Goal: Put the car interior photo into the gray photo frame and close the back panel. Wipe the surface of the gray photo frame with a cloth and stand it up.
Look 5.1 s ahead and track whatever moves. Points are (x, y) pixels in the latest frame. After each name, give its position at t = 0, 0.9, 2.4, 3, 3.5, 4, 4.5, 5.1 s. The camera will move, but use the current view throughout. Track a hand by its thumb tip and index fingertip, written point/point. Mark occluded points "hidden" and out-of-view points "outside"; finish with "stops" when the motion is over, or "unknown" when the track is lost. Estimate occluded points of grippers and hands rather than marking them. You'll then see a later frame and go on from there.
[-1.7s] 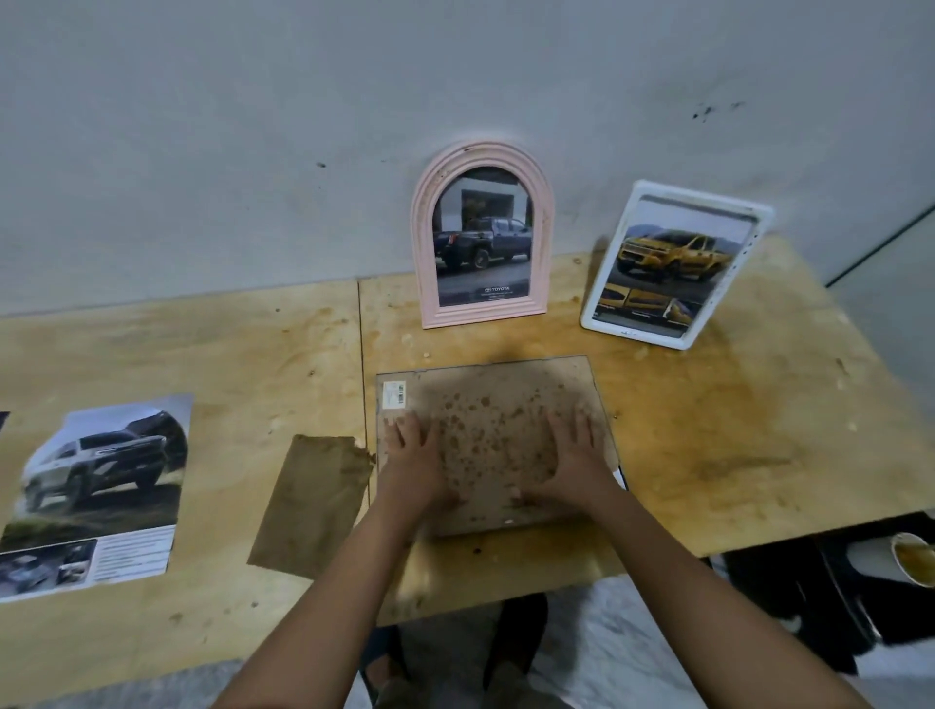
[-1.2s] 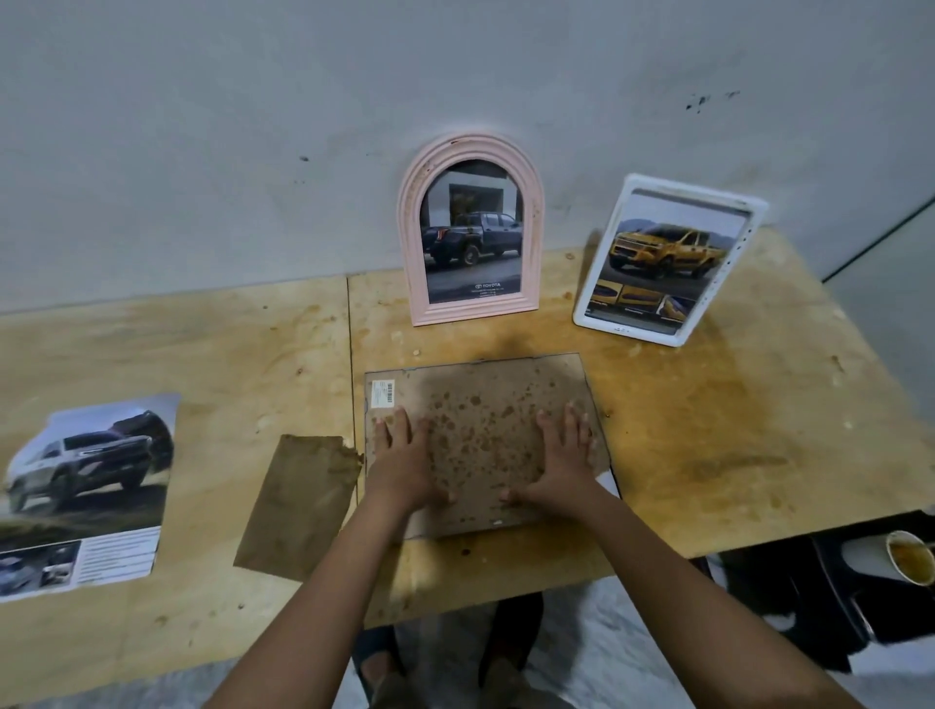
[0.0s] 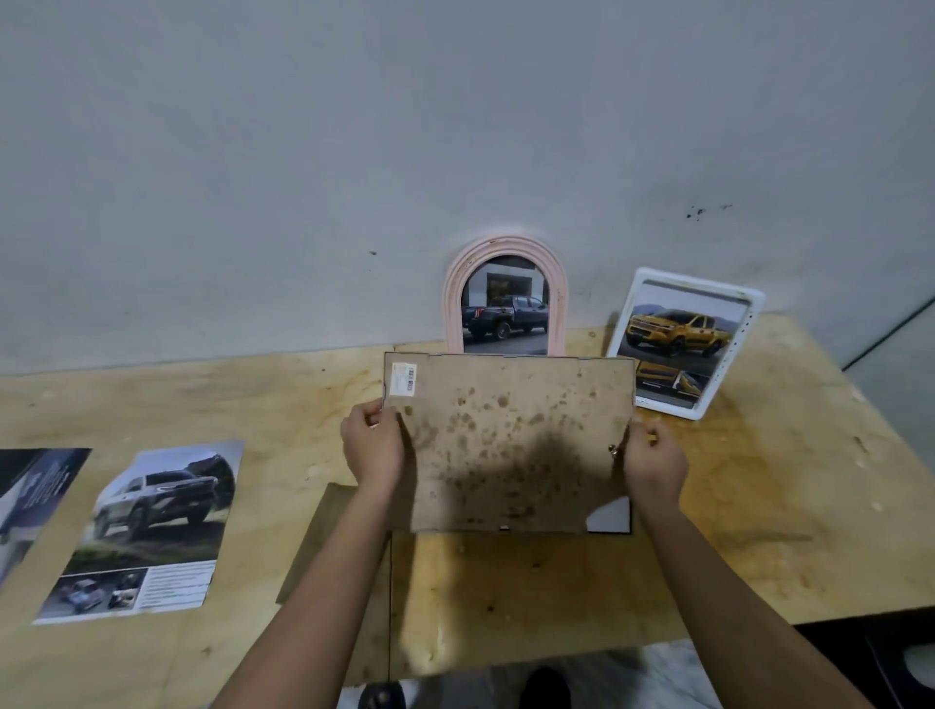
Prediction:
gray rectangular photo frame: (508, 443) (516, 488) (513, 502) (523, 505) (527, 498) (522, 494) stops
brown cloth: (318, 538) (318, 538) (402, 468) (511, 465) (550, 478) (439, 455) (412, 489) (412, 487)
left hand: (385, 404)/(387, 404) (392, 514)/(385, 488) (373, 442)/(378, 434) (499, 436)/(502, 442) (424, 483)/(422, 489) (416, 538)/(409, 533) (408, 544)/(406, 540) (410, 547)/(409, 551)
right hand: (638, 416)/(627, 437) (640, 505)/(628, 486) (623, 522)/(626, 507) (537, 478)/(547, 428) (557, 463)/(558, 451) (451, 457)/(426, 429) (418, 510)/(395, 506) (412, 504)/(388, 486)

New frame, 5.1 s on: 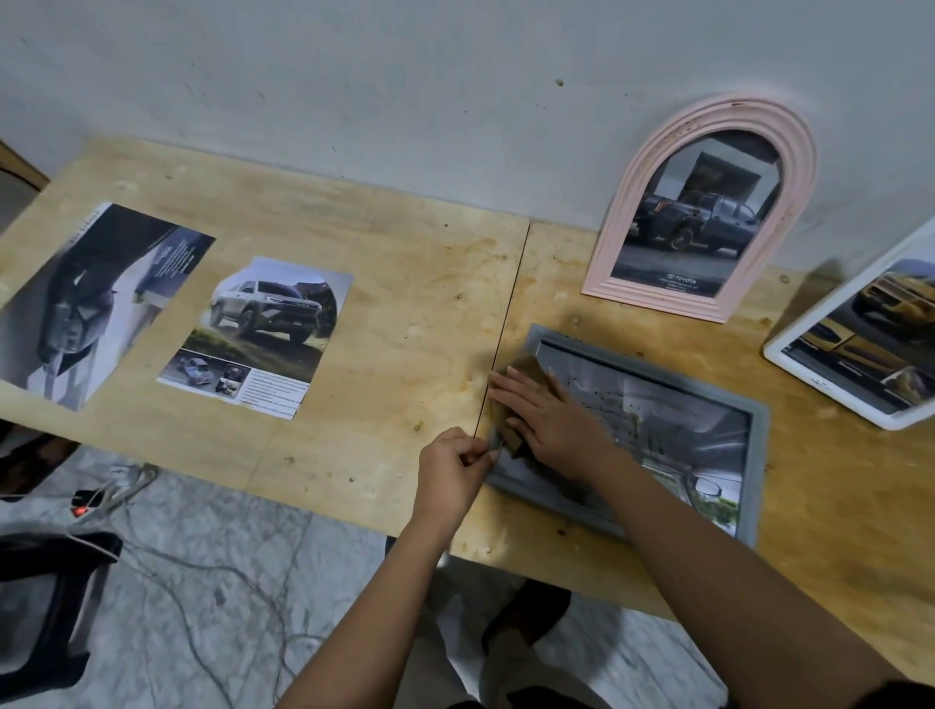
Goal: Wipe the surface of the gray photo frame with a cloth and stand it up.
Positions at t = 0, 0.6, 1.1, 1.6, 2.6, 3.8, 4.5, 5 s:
gray rectangular photo frame: (628, 441) (634, 450) (634, 451) (639, 462) (633, 471) (593, 452) stops
brown cloth: (519, 398) (536, 350) (532, 359) (550, 359) (646, 406) (679, 381) (715, 426) (721, 518)
left hand: (496, 455)/(494, 458) (494, 442)/(489, 451) (500, 411)/(496, 408) (509, 408)/(498, 404) (512, 442)/(501, 437) (488, 419)/(470, 421) stops
right hand: (512, 414)/(489, 386) (526, 360)/(516, 330) (531, 344)/(519, 325) (559, 343)/(545, 325) (662, 396)/(651, 371) (680, 375)/(681, 353) (712, 432)/(725, 407) (716, 528)/(738, 507)

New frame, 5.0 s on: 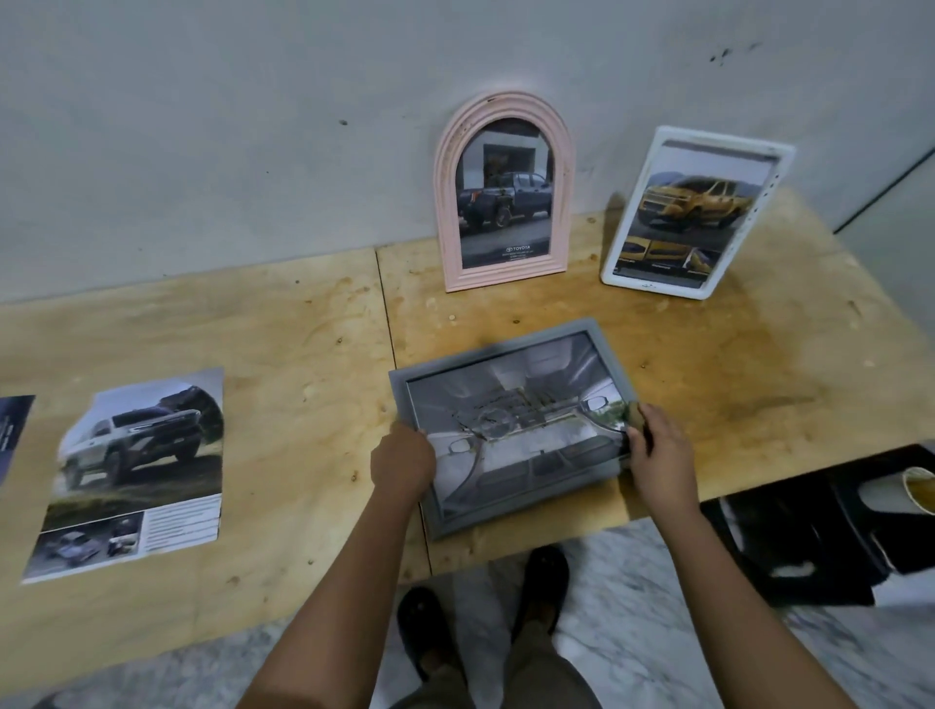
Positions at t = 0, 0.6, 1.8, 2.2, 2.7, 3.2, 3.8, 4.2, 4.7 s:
gray rectangular photo frame: (517, 422) (514, 421) (528, 425) (525, 428) (520, 429) (531, 401) stops
brown cloth: (634, 420) (631, 430) (454, 502) (619, 463) (611, 457) (585, 376) (561, 365) (524, 357) (487, 360)
left hand: (418, 428)/(406, 437) (430, 480)/(421, 480) (433, 484)/(426, 495) (430, 482)/(415, 499) (424, 477)/(415, 498) (426, 446)/(407, 418) stops
right hand: (633, 429)/(642, 405) (631, 436)/(645, 407) (462, 530)/(454, 487) (621, 477)/(622, 449) (614, 468)/(615, 444) (580, 387)/(592, 359) (537, 376)/(547, 347) (504, 372)/(505, 345) (478, 380)/(466, 354)

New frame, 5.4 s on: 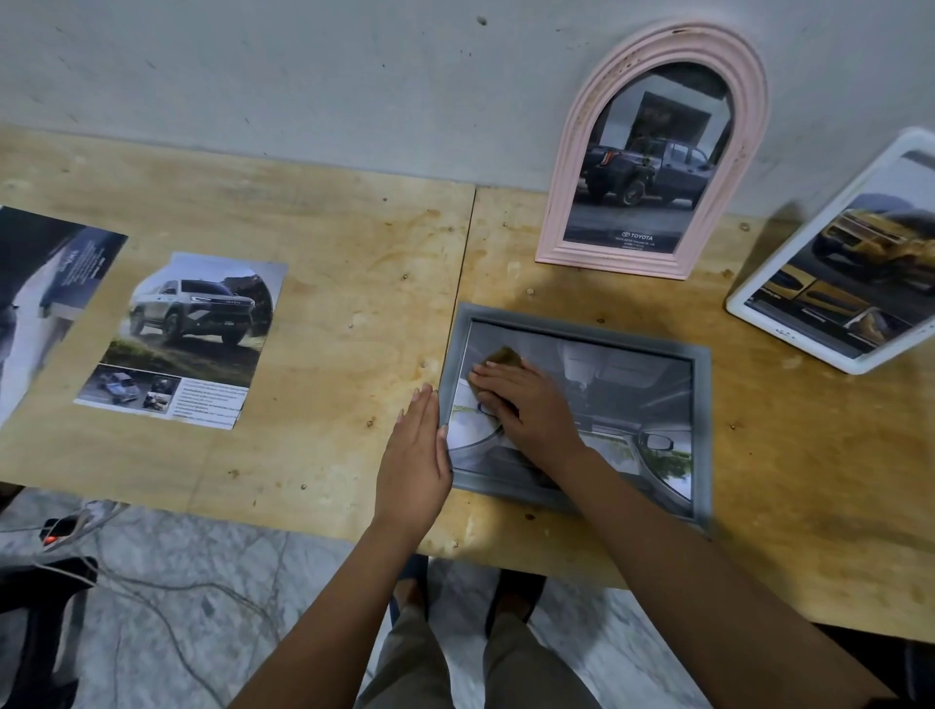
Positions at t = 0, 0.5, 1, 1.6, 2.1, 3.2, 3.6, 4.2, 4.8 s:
gray rectangular photo frame: (579, 415) (577, 414) (576, 413) (581, 435) (592, 417) (563, 419) (577, 415) (583, 426) (582, 413)
brown cloth: (503, 368) (510, 405) (538, 431) (620, 444) (500, 345) (703, 381) (761, 445) (749, 407) (489, 343)
right hand: (482, 391)/(470, 374) (502, 437)/(489, 426) (538, 462)/(523, 448) (618, 457)/(602, 438) (515, 333)/(495, 325) (721, 376)/(710, 353) (744, 453)/(769, 427) (782, 390)/(752, 376) (484, 337)/(483, 315)

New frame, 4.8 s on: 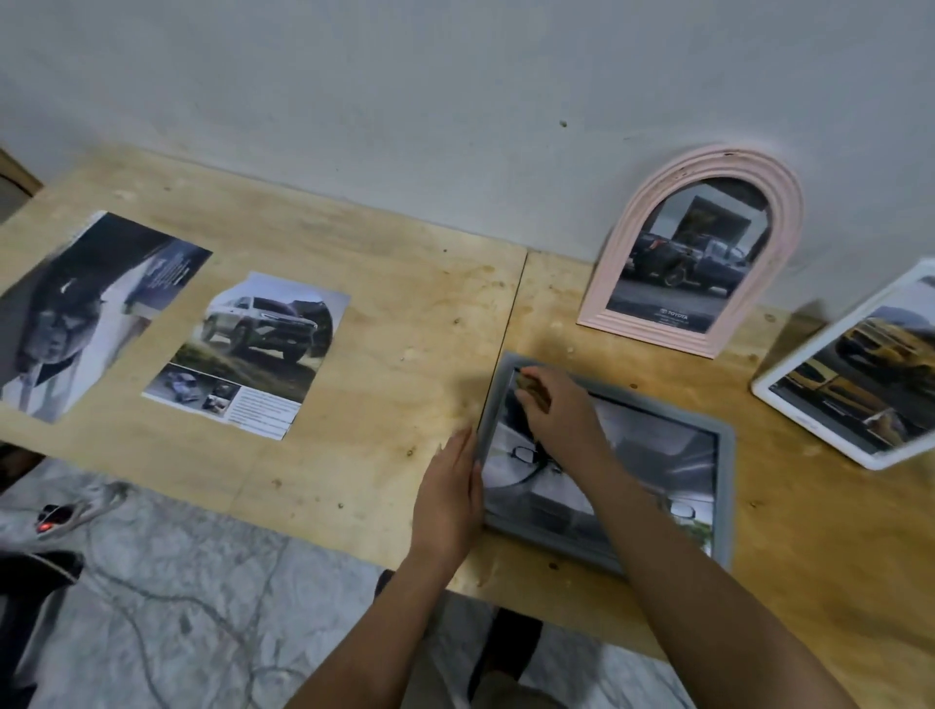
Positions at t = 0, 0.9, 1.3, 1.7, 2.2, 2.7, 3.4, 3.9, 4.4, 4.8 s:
gray rectangular photo frame: (608, 469) (602, 472) (598, 471) (606, 471) (590, 471) (597, 471) (593, 470) (597, 477) (570, 405) (536, 325)
brown cloth: (529, 393) (516, 427) (492, 450) (499, 393) (546, 393) (467, 430) (789, 566) (780, 558) stops
left hand: (477, 459)/(471, 424) (476, 461)/(471, 427) (470, 472)/(464, 445) (473, 476)/(470, 449) (464, 479)/(459, 450) (462, 476)/(459, 449) (464, 475)/(456, 450) (473, 501)/(462, 471) (454, 353)/(465, 336) (449, 168)/(478, 201)
right hand: (523, 387)/(523, 367) (515, 422)/(503, 414) (499, 458)/(482, 449) (517, 410)/(496, 403) (550, 393)/(540, 377) (487, 440)/(466, 426) (771, 554)/(773, 523) (707, 535)/(730, 501) (649, 516)/(661, 511) (690, 420)/(694, 436)

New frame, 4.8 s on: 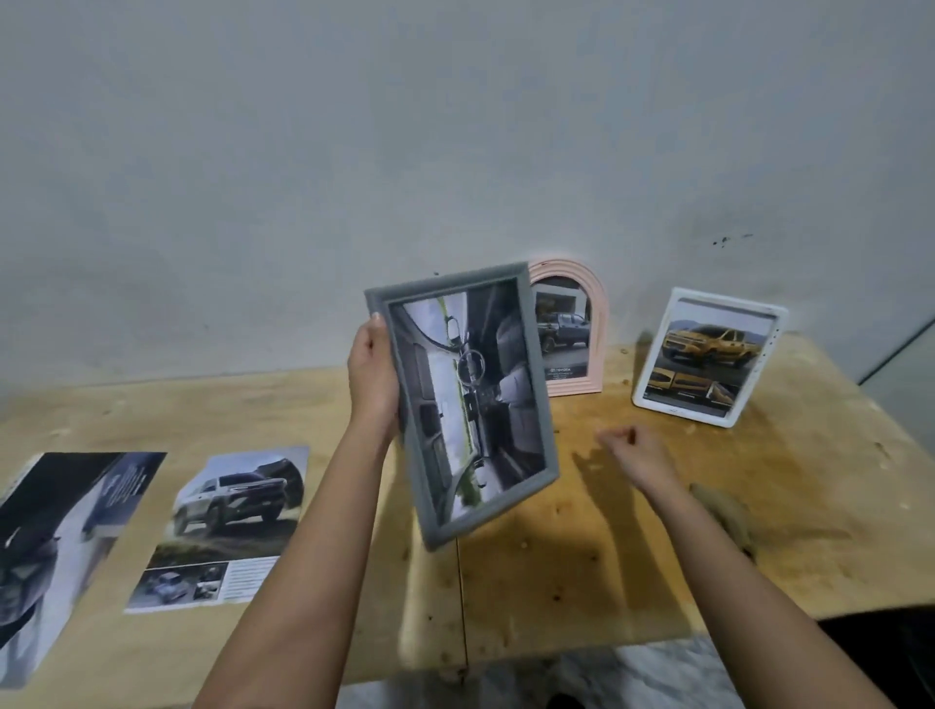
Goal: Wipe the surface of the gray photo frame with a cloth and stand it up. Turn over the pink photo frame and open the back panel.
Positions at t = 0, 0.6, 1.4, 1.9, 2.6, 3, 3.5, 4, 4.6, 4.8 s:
gray rectangular photo frame: (465, 395) (435, 430) (394, 373) (386, 363) (396, 356) (379, 352) (379, 340) stops
pink arched photo frame: (564, 327) (564, 327) (564, 327) (564, 327) (564, 327) (564, 327) (564, 327) (551, 322) (567, 376) (562, 427)
left hand: (376, 316)/(401, 330) (432, 295)/(448, 323) (275, 360)/(293, 368) (279, 343)/(281, 346) (294, 348)/(283, 343) (300, 348)/(284, 336) (481, 296)/(476, 280) (506, 277)/(506, 274) (501, 340)/(507, 332) (484, 389)/(490, 378)
right hand: (592, 428)/(603, 439) (502, 342)/(498, 340) (481, 336)/(479, 336) (466, 342)/(469, 328) (471, 351)/(478, 315) (476, 343)/(481, 316) (588, 353)/(594, 337) (600, 344)/(595, 337) (637, 418)/(632, 406) (629, 461)/(619, 450)

